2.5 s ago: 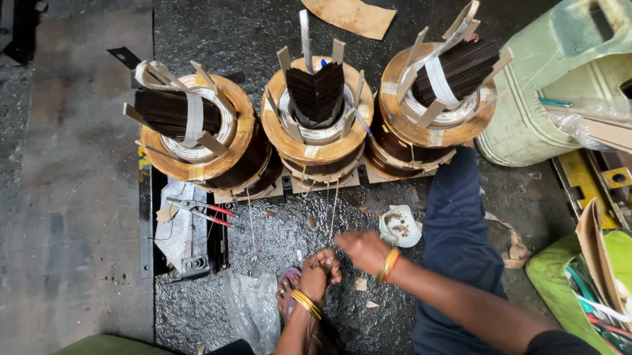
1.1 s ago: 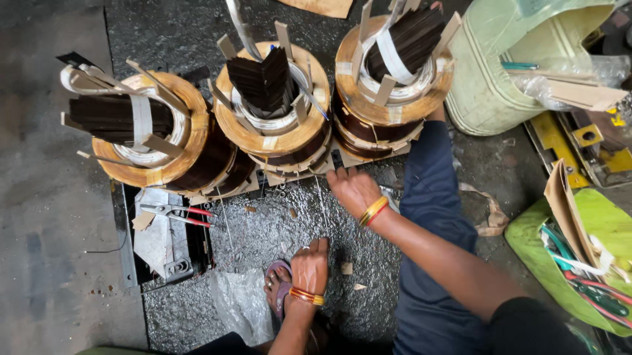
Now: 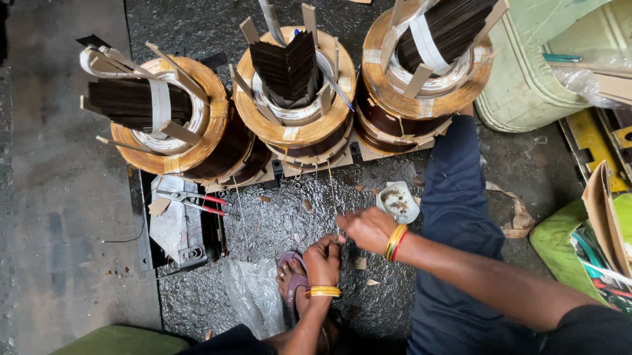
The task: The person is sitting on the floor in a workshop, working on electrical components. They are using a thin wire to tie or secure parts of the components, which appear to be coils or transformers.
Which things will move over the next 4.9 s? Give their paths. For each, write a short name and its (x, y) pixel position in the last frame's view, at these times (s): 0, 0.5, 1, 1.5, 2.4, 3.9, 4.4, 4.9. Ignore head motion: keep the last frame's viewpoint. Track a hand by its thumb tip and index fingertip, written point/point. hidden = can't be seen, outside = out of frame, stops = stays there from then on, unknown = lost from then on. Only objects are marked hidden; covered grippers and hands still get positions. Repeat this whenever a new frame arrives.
steel knife blade: (336, 218) hidden hidden hidden hidden (337, 238) (366, 228) (397, 218)
thin coil lead wire: (333, 197) (331, 204) (324, 208) (331, 204) (334, 204) (332, 201) (326, 200) (332, 200)
left hand: (332, 243)/(341, 239) (336, 245)/(343, 245) (333, 244)/(336, 243) (330, 253)/(330, 251) (336, 259)/(335, 246) (332, 247)/(343, 243) (325, 251)/(326, 247) (332, 252)/(338, 247)
right hand: (356, 221)/(348, 215) (358, 190)/(349, 192) (338, 193)/(327, 189) (363, 206)/(356, 201) (361, 233)/(354, 227) (362, 232)/(354, 227) (349, 218)/(338, 218) (357, 201)/(350, 197)

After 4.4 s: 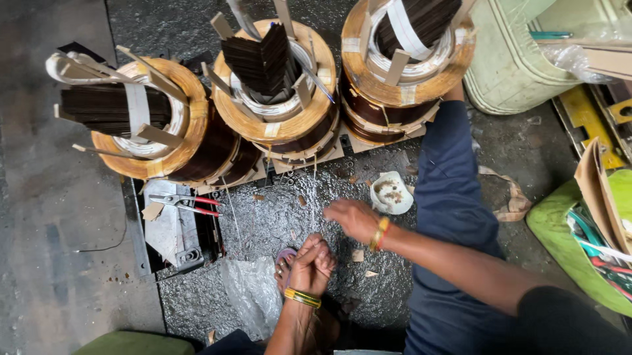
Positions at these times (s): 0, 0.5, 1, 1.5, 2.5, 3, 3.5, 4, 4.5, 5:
steel knife blade: (358, 219) (387, 207) (419, 195) (504, 194) (380, 147) (374, 166) (368, 184) (389, 153) (428, 165) (411, 133)
thin coil lead wire: (315, 193) (321, 192) (332, 181) stops
thin coil lead wire: hidden hidden hidden hidden (369, 148) (367, 154) (369, 158) (379, 168) (379, 161) (378, 155)
left hand: (317, 244)/(319, 240) (325, 245)/(331, 240) (337, 224)/(326, 198) (398, 172)/(408, 182) (348, 202)/(350, 220) (340, 204)/(344, 219) (340, 222)/(343, 219) (350, 232)/(354, 227) (324, 175)/(335, 150) (341, 221)/(354, 230)
right hand: (341, 210)/(329, 211) (347, 193)/(340, 189) (414, 208)/(407, 215) (504, 177)/(494, 174) (416, 170)/(407, 161) (376, 164)/(374, 165) (405, 193)/(395, 180) (406, 175)/(403, 167) (434, 178)/(427, 191) (427, 164)/(424, 157)

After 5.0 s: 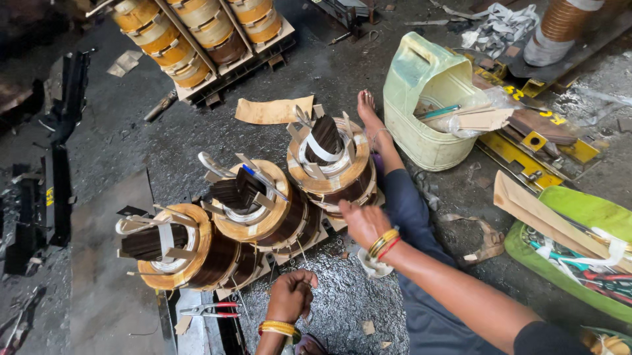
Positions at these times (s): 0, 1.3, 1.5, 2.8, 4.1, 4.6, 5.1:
steel knife blade: (333, 207) hidden hidden (332, 261) (311, 267) (332, 253) (352, 240)
left hand: (306, 281)/(317, 286) (305, 286)/(314, 287) (307, 294)/(313, 286) (316, 295)/(323, 288) (304, 286)/(311, 288) (303, 286)/(310, 288) (289, 264)/(299, 264)
right hand: (351, 224)/(347, 220) (336, 254)/(328, 244) (348, 235)/(346, 231) (347, 265)/(348, 274) (326, 257)/(326, 255) (323, 254)/(320, 256) (359, 256)/(359, 263)

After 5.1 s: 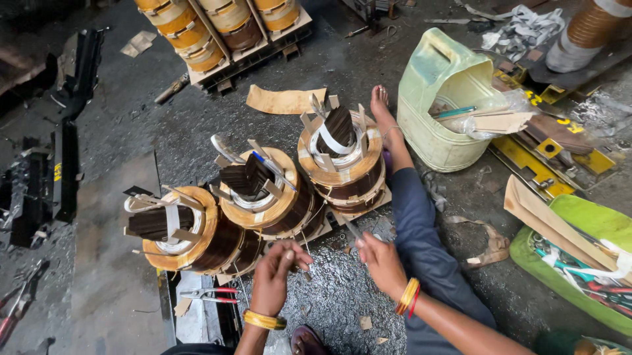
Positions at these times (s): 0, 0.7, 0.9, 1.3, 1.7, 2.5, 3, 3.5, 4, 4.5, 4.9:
steel knife blade: (355, 233) (333, 224) (327, 222) (323, 222) (315, 246) (317, 240) (327, 251) (303, 265) (374, 227) (369, 214) (347, 229)
thin coil lead wire: (321, 229) (319, 227) (316, 224) (321, 220) (322, 222) (313, 217) stops
left hand: (292, 251)/(301, 252) (303, 280)/(311, 280) (300, 277)/(304, 277) (312, 274)/(315, 276) (306, 274)/(311, 276) (305, 269)/(310, 269) (287, 271)/(290, 269) (298, 280)/(307, 278) (345, 247)/(355, 249) (361, 237)/(366, 239) (353, 247)/(357, 252)
right hand: (362, 249)/(360, 256) (342, 242)/(335, 242) (344, 230)/(339, 228) (336, 231)/(335, 234) (328, 239)/(331, 243) (329, 234)/(329, 238) (338, 260)/(341, 263) (320, 267)/(321, 266) (369, 238)/(369, 241) (380, 223)/(379, 221) (369, 225)/(363, 220)

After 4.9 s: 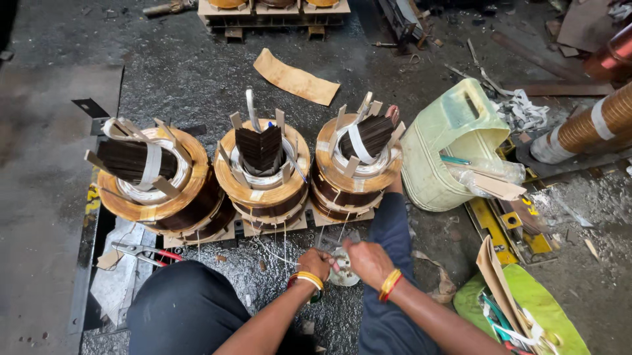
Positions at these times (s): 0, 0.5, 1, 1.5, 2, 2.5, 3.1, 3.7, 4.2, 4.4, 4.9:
steel knife blade: (336, 242) (352, 219) (342, 234) (340, 256) (377, 226) (360, 214) (339, 251) (350, 231) (358, 245) (338, 249) (347, 226)
left hand: (333, 260)/(335, 266) (334, 258)/(338, 267) (322, 260)/(326, 268) (326, 272)/(327, 274) (321, 251)/(337, 236) (327, 263)/(337, 263) (327, 261)/(334, 265) (327, 259)/(335, 263) (305, 237)/(306, 230) (318, 257)/(322, 256) (319, 260)/(330, 263)
right hand: (359, 246)/(354, 239) (359, 238)/(356, 234) (359, 246)/(357, 243) (360, 251)/(356, 247) (378, 241)/(379, 250) (368, 238)/(362, 230) (356, 255)/(355, 253) (360, 244)/(359, 241) (366, 254)/(366, 249) (358, 255)/(356, 253) (360, 248)/(353, 241)

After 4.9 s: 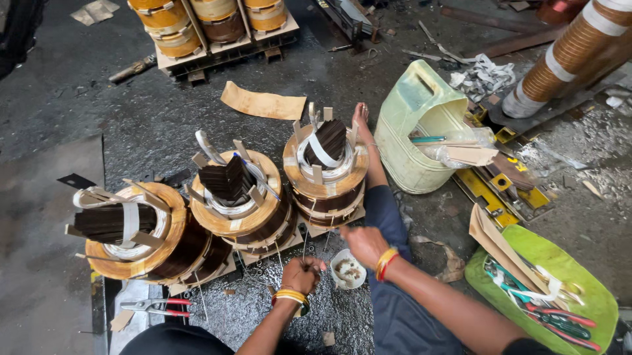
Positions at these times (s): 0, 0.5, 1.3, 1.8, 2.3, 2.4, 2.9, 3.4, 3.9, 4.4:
steel knife blade: (334, 230) (340, 232) (348, 236) (325, 249) (340, 226) (344, 221) (345, 246) (325, 245) (348, 258) (423, 258)
thin coil lead wire: (327, 241) (322, 236) (315, 229) (324, 239) (329, 238) (331, 238) (316, 228) (325, 240) (332, 238) (374, 223)
left hand: (316, 269)/(326, 269) (313, 271)/(325, 264) (299, 250)/(299, 245) (313, 275)/(322, 268) (318, 274)/(326, 269) (321, 271)/(327, 271) (293, 254)/(294, 242) (314, 274)/(323, 275) (324, 269)/(330, 273) (385, 226)/(384, 215)
right hand: (351, 247)/(343, 243) (343, 245)/(342, 243) (352, 244)/(350, 240) (346, 253)/(343, 249) (345, 253)/(341, 249) (351, 240)/(348, 237) (356, 256)/(358, 256) (351, 253)/(343, 246) (357, 265)/(356, 270) (425, 247)/(412, 244)

